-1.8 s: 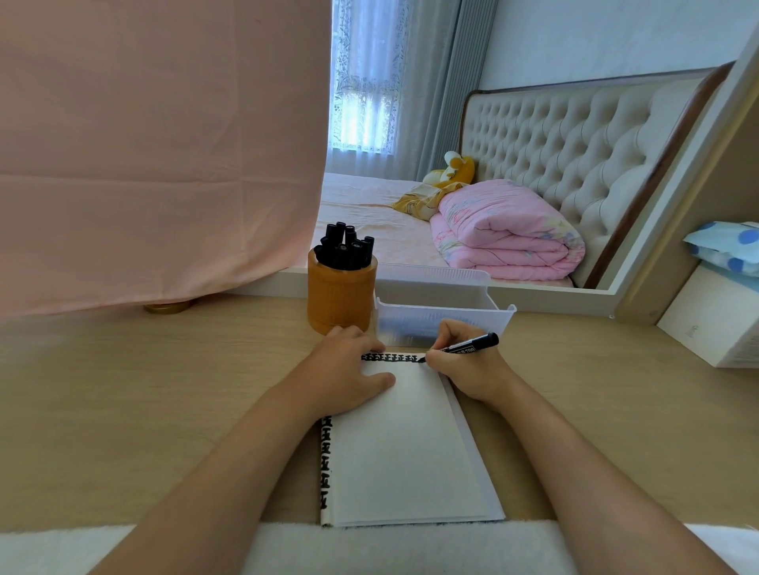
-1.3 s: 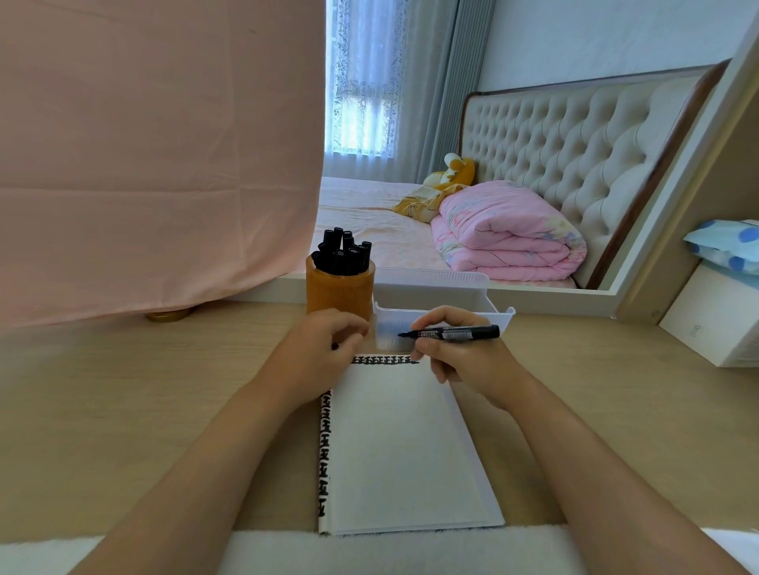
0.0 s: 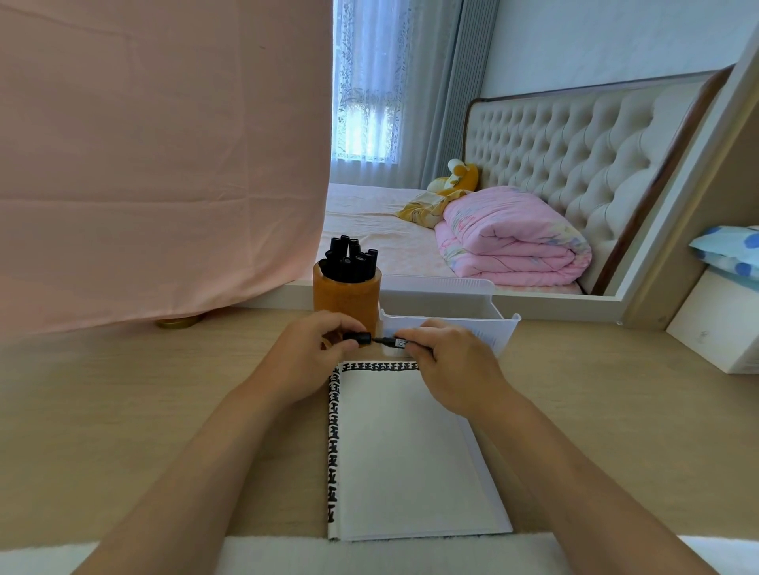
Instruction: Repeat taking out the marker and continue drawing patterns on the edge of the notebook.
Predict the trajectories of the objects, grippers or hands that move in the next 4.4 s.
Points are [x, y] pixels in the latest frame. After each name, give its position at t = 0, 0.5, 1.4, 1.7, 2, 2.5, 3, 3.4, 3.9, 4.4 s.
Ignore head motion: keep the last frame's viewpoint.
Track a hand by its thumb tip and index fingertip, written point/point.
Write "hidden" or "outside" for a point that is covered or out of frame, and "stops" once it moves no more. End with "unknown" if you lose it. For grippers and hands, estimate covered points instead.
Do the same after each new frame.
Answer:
black marker: [403, 344] [401, 350] [413, 298] [399, 239] [373, 250] [371, 258] hidden hidden hidden hidden
black marker cap: [357, 338] [377, 348] [423, 266] [421, 213] [381, 229] [374, 241] hidden hidden hidden hidden
black marker: hidden hidden hidden hidden hidden hidden hidden hidden [417, 286] [427, 319]
left hand: [356, 341]/[369, 326] [372, 342]/[373, 361] [345, 283]/[350, 262] [341, 270]/[336, 219] [326, 269]/[338, 224] [376, 241]/[383, 222] [372, 244]/[384, 232] [376, 248]/[377, 242] [403, 251]/[412, 226] [408, 330]/[418, 323]
right hand: [406, 336]/[392, 328] [396, 354]/[392, 342] [413, 286]/[412, 280] [403, 230]/[404, 224] [371, 247]/[372, 242] [391, 263]/[391, 250] [426, 318]/[417, 318] [421, 320]/[417, 323] [429, 285]/[427, 284] [428, 328]/[427, 315]

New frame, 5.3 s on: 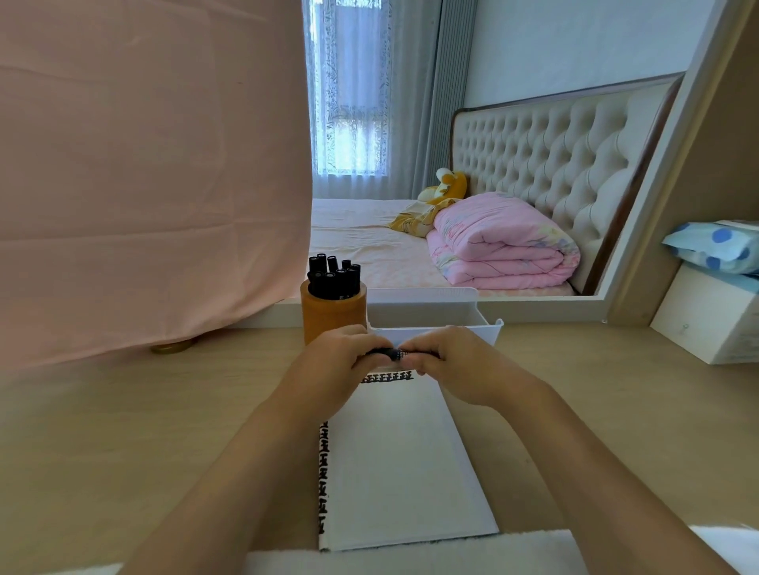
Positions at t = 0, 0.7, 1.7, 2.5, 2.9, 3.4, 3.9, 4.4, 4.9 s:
black marker: [398, 354] [385, 354] [429, 348] [460, 357] [453, 362] [455, 364] [458, 362] [458, 361] [450, 337]
left hand: [388, 354]/[397, 350] [368, 348]/[375, 360] [322, 349]/[331, 347] [406, 392]/[394, 359] [410, 393]/[394, 359] [411, 394]/[392, 359] [409, 394]/[392, 359] [409, 394]/[392, 360] [348, 350]/[365, 345]
right hand: [401, 355]/[399, 368] [384, 354]/[384, 357] [432, 339]/[402, 325] [427, 364]/[435, 370] [422, 368]/[433, 375] [424, 368]/[435, 374] [423, 367]/[434, 373] [426, 371]/[437, 374] [423, 348]/[412, 336]

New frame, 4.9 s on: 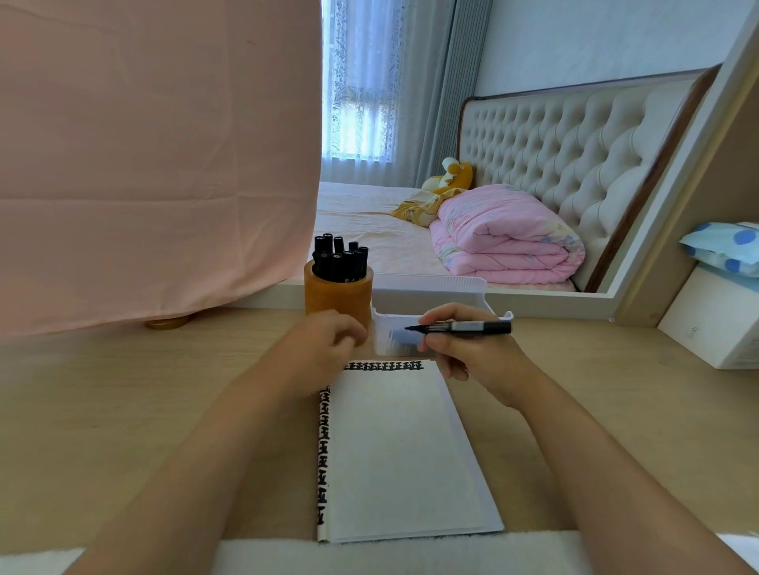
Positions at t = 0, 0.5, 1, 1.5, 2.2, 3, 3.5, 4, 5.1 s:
black marker: [460, 327] [410, 369] [404, 341] [397, 343] [393, 340] [390, 319] [376, 232] [355, 254] hidden
black marker cap: [294, 371] [297, 368] [336, 336] [348, 333] [365, 335] [374, 302] [384, 204] [355, 239] hidden
left hand: [352, 335]/[370, 331] [300, 375]/[315, 365] [342, 341]/[351, 331] [358, 332]/[371, 333] [364, 335]/[374, 337] [341, 295]/[349, 283] [332, 269]/[323, 220] [337, 243]/[342, 206] [360, 236]/[369, 235]
right hand: [431, 337]/[420, 324] [396, 361]/[390, 348] [400, 337]/[381, 329] [396, 341]/[378, 332] [389, 345]/[383, 333] [390, 322]/[378, 320] [372, 231]/[371, 222] [353, 263]/[352, 232] [408, 320]/[404, 323]

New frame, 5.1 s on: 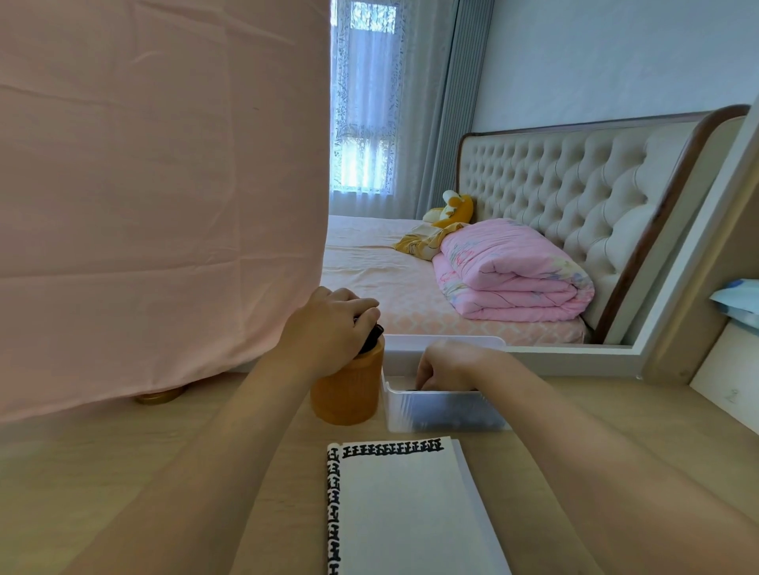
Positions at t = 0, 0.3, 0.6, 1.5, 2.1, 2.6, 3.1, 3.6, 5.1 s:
black marker: hidden [411, 344] [423, 352] [447, 409] [432, 427] [441, 428] [460, 427] [518, 419] [496, 438]
black marker cap: hidden hidden hidden [462, 368] [410, 429] [350, 406] [326, 434] hidden [328, 438]
left hand: [371, 303]/[380, 299] [376, 299]/[377, 287] [409, 328]/[418, 309] [417, 436]/[418, 440] [414, 427]/[418, 421] [355, 407]/[364, 401] [329, 428]/[334, 419] [410, 443]/[407, 420] [457, 459]/[444, 427]
right hand: [422, 387]/[418, 389] [417, 339]/[406, 342] [432, 353]/[416, 346] [449, 389]/[435, 388] [427, 432]/[427, 446] [440, 425]/[445, 460] [453, 412]/[441, 404] [487, 412]/[480, 413] [459, 441]/[475, 449]

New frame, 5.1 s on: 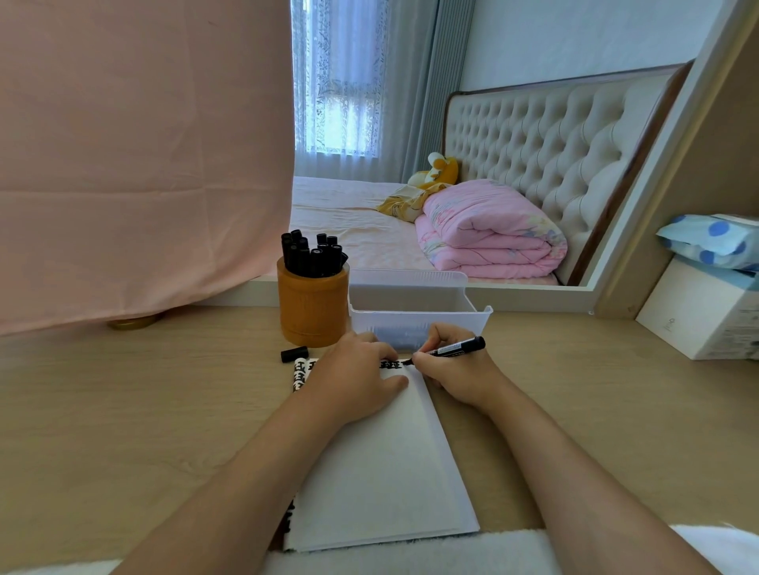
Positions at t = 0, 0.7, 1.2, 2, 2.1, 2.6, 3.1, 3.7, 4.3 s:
black marker: [448, 351] [452, 349] [458, 336] [379, 373] [372, 366] [370, 340] [366, 348] [354, 346] [370, 235]
black marker cap: [294, 353] [294, 353] [294, 353] [292, 355] [288, 346] [311, 337] [332, 347] [325, 343] [386, 206]
left hand: [412, 369]/[403, 346] [413, 368]/[405, 345] [408, 362]/[402, 343] [290, 357]/[303, 345] [286, 349]/[299, 339] [309, 337]/[324, 324] [329, 342]/[341, 350] [329, 336]/[342, 342] [312, 252]/[294, 209]
right hand: [416, 356]/[428, 361] [416, 359]/[429, 362] [423, 336]/[435, 345] [365, 353]/[349, 355] [354, 358]/[353, 345] [365, 337]/[355, 334] [357, 357]/[349, 344] [347, 345]/[335, 343] [367, 227]/[371, 224]

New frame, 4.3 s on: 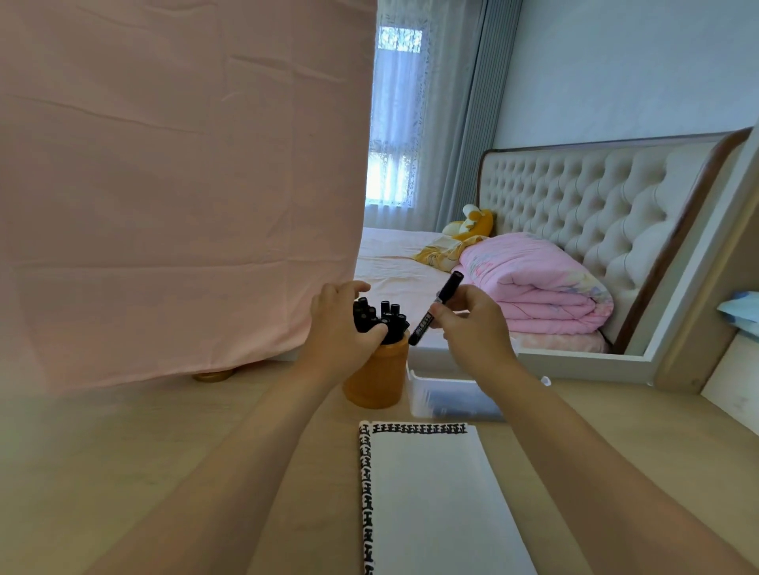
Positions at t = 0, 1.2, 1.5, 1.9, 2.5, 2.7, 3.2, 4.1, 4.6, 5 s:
black marker: hidden hidden hidden hidden [428, 341] [425, 333] [387, 389] [385, 403] [373, 407] [406, 401]
black marker cap: hidden hidden hidden hidden hidden hidden hidden [363, 400] [360, 407] [315, 402]
left hand: [383, 323]/[367, 283] [404, 307]/[407, 286] [401, 311]/[400, 296] [399, 321]/[396, 293] [404, 322]/[399, 287] [399, 317]/[400, 292] [368, 385]/[376, 385] [373, 405]/[387, 396] [354, 405]/[341, 431] [322, 403]/[330, 403]
right hand: [433, 301]/[436, 298] [413, 318]/[396, 306] [441, 367]/[434, 364] [435, 378]/[436, 381] [432, 335]/[421, 340] [436, 327]/[423, 329] [402, 401]/[394, 385] [383, 401]/[377, 413] [373, 406]/[368, 401] [409, 397]/[392, 404]

